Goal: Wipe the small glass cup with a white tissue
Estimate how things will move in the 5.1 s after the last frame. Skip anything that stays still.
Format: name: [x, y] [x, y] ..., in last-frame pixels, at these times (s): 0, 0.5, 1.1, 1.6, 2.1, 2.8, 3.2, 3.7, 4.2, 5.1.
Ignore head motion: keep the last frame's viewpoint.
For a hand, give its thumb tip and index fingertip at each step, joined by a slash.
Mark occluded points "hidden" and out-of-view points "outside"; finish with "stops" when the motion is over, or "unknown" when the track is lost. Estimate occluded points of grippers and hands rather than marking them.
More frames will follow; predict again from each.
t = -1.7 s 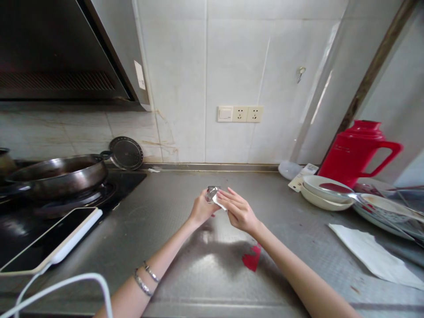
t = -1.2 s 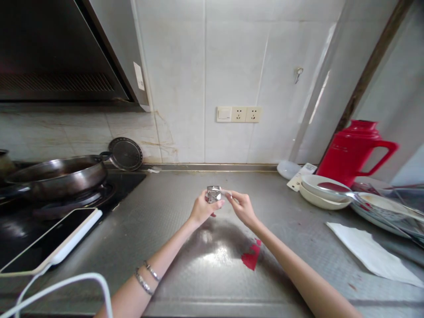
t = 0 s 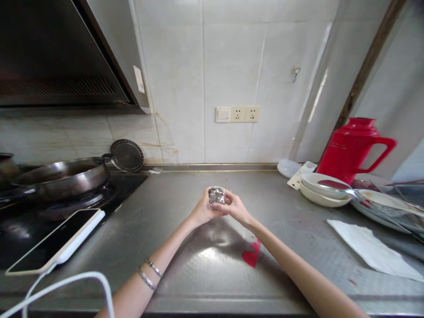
small glass cup: [217, 197] [217, 200] [219, 202] [220, 203] [217, 200] [220, 205] [219, 206] [215, 202] [215, 200] [217, 198]
small folded white tissue: [225, 191] [220, 186] [225, 192] [227, 192] [222, 197] [223, 193] [218, 200] [215, 201] [217, 200] [223, 188]
left hand: [227, 213]/[216, 187] [227, 211]/[219, 194] [229, 216]/[222, 199] [230, 216]/[223, 197] [226, 213]/[218, 193] [224, 217]/[219, 193] [225, 216]/[221, 195] [227, 213]/[221, 194] [228, 211]/[224, 198] [228, 207]/[223, 200]
right hand: [214, 206]/[213, 190] [220, 199]/[217, 186] [227, 194]/[220, 192] [228, 194]/[221, 192] [226, 199]/[216, 195] [224, 196]/[216, 194] [221, 204]/[211, 200] [222, 205]/[212, 200] [221, 205]/[213, 200] [224, 193]/[216, 189]

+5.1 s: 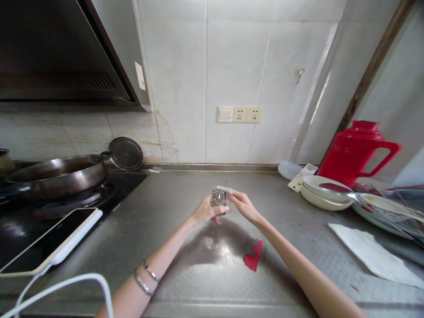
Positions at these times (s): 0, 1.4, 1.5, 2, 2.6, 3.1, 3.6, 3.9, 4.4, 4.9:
left hand: [229, 209]/[224, 202] [229, 210]/[226, 199] [230, 210]/[226, 200] [230, 208]/[225, 201] [227, 205]/[222, 202] [228, 206]/[222, 204] [224, 201]/[222, 204] [216, 221]/[209, 183] [220, 220]/[217, 193] [226, 219]/[219, 192]
right hand: [226, 195]/[218, 190] [230, 197]/[218, 193] [230, 197]/[219, 194] [232, 197]/[221, 192] [228, 196]/[221, 189] [228, 195]/[220, 189] [214, 216]/[218, 188] [216, 209]/[219, 188] [218, 203]/[215, 192] [226, 192]/[224, 197]

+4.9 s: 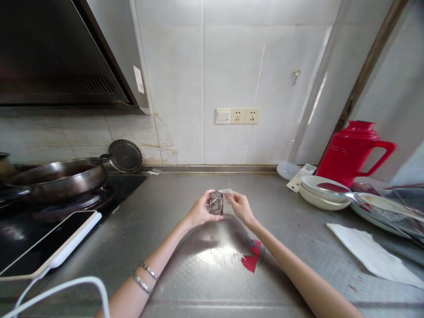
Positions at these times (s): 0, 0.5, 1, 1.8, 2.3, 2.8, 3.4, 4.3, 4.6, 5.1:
small folded white tissue: [225, 192] [217, 198] [215, 204] [216, 201] [216, 201] [221, 199] [213, 205] [215, 205] [224, 194] [227, 192]
right hand: [224, 193]/[222, 198] [224, 205]/[213, 199] [223, 207]/[212, 200] [226, 208]/[213, 201] [226, 208]/[214, 202] [227, 205]/[216, 199] [223, 211]/[210, 204] [225, 210]/[212, 202] [228, 198]/[219, 193] [228, 197]/[221, 191]

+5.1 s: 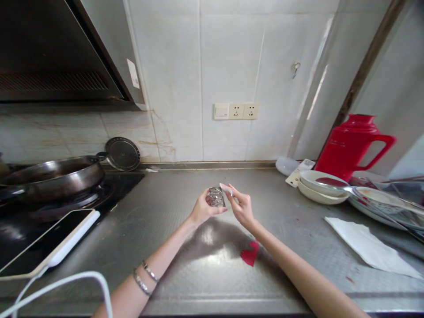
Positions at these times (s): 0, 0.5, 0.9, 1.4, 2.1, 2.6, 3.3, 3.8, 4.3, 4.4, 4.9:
small folded white tissue: [225, 188] [224, 188] [220, 194] [221, 194] [217, 195] [213, 200] [219, 196] [224, 189] [216, 187] stops
left hand: [228, 210]/[219, 191] [225, 209]/[217, 191] [223, 210]/[215, 192] [227, 210]/[220, 194] [222, 208]/[215, 193] [222, 207]/[215, 195] [225, 207]/[219, 194] [224, 207]/[220, 193] [221, 200]/[221, 199] [220, 200]/[219, 193] [225, 214]/[218, 193]
right hand: [227, 193]/[220, 188] [225, 192]/[218, 187] [224, 198]/[214, 192] [226, 198]/[214, 190] [224, 201]/[212, 194] [223, 205]/[209, 199] [229, 202]/[215, 196] [227, 194]/[219, 189] [211, 211]/[214, 185] [213, 208]/[216, 185] [211, 204]/[213, 187]

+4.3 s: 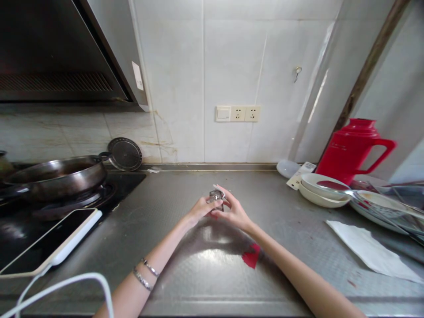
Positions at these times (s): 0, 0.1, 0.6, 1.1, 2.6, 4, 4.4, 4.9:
small glass cup: [217, 199] [218, 199] [216, 201] [217, 205] [219, 207] [218, 202] [217, 201] [219, 204]
small folded white tissue: [218, 188] [219, 187] [220, 188] [218, 196] [217, 198] [224, 195] [223, 194] [220, 196]
left hand: [223, 201]/[223, 201] [222, 202]/[221, 194] [226, 215]/[220, 194] stops
right hand: [213, 212]/[216, 187] [215, 209]/[218, 186] [213, 205]/[214, 188] [221, 201]/[213, 194] [225, 203]/[213, 198] [227, 197]/[218, 192] [227, 199]/[218, 194] [228, 202]/[216, 197]

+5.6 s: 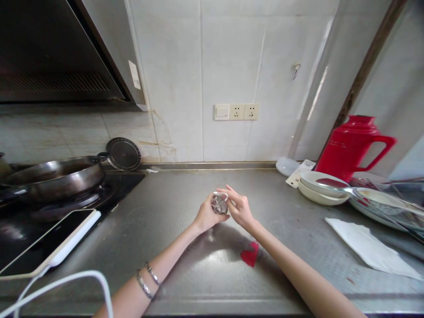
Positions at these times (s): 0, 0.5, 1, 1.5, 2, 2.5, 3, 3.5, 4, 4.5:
small glass cup: [219, 204] [219, 203] [217, 205] [218, 201] [216, 199] [216, 199] [215, 199] [214, 198] [215, 199] [213, 195]
left hand: [229, 217]/[222, 197] [228, 216]/[222, 197] [227, 214]/[223, 198] [228, 212]/[220, 194] [228, 211]/[220, 194] [227, 210]/[219, 194] [226, 209]/[220, 194] [224, 207]/[218, 193] [226, 208]/[220, 197] [224, 204]/[219, 199]
right hand: [226, 197]/[215, 194] [226, 198]/[215, 194] [226, 201]/[213, 197] [228, 198]/[216, 191] [229, 194]/[218, 188] [229, 195]/[217, 190] [228, 200]/[214, 194] [227, 201]/[214, 195] [227, 198]/[215, 192] [223, 197]/[221, 179]

